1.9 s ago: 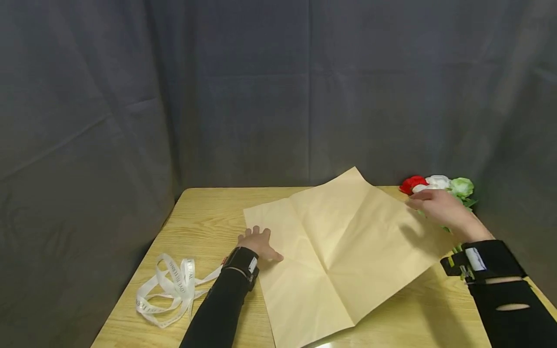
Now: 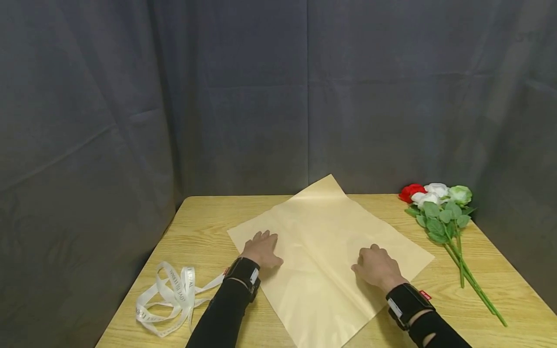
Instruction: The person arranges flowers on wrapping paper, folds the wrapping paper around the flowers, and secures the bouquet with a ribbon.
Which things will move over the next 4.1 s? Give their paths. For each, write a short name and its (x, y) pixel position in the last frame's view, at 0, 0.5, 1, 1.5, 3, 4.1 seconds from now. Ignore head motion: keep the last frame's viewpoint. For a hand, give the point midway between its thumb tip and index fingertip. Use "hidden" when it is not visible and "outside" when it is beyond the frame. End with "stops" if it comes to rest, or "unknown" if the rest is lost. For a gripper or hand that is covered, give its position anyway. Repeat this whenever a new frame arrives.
short-stemmed white rose: (437, 226) (437, 226) (437, 226) (437, 226) (436, 224) (350, 189)
left hand: (280, 244) (287, 253) (289, 251) (292, 251) stops
right hand: (353, 261) (347, 265) (347, 259) (347, 260) (445, 258) (355, 223)

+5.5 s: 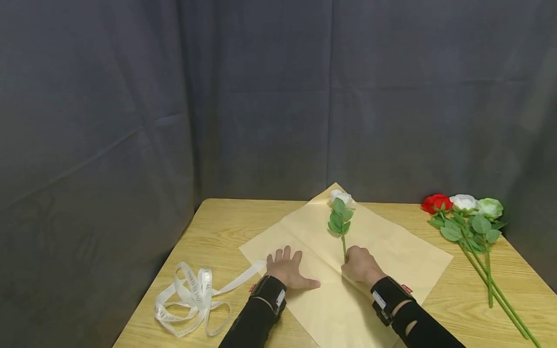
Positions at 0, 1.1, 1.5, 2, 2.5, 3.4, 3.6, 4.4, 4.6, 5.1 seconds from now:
red rose: (458, 241) (458, 241) (458, 241) (458, 241) (459, 241) (454, 240) (440, 230) (385, 189) (370, 191) (347, 201)
right hand: (343, 262) (368, 251) (420, 257) (459, 273) (467, 277) (461, 272) unknown

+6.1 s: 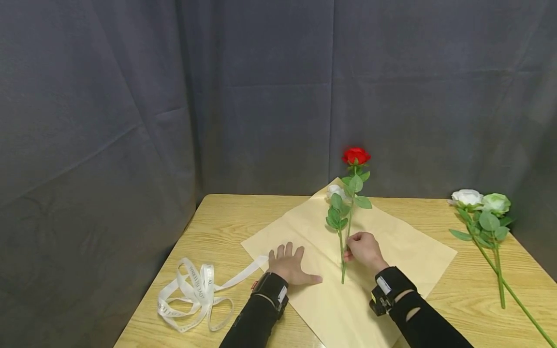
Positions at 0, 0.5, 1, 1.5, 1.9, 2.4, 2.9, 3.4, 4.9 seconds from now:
red rose: (352, 201) (357, 211) (352, 214) (354, 222) (377, 235) (377, 238) (373, 234) (355, 225) (353, 228)
right hand: (344, 237) (340, 241) (338, 242) (342, 245) (350, 247) (355, 256) (356, 253) (348, 242) (470, 264)

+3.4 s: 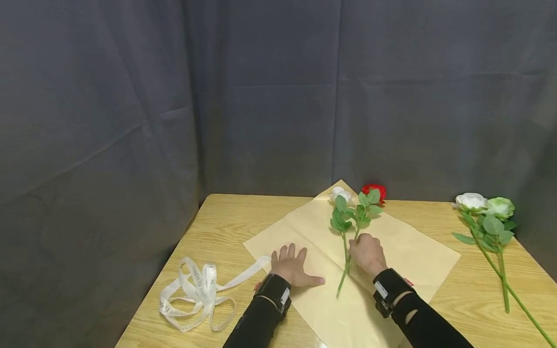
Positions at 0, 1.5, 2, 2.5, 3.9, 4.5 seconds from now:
pale green rose: (499, 244) (499, 244) (499, 243) (487, 221) (345, 209) (340, 221)
right hand: (350, 244) (474, 268) (486, 274) (465, 262) (355, 245) (353, 257)

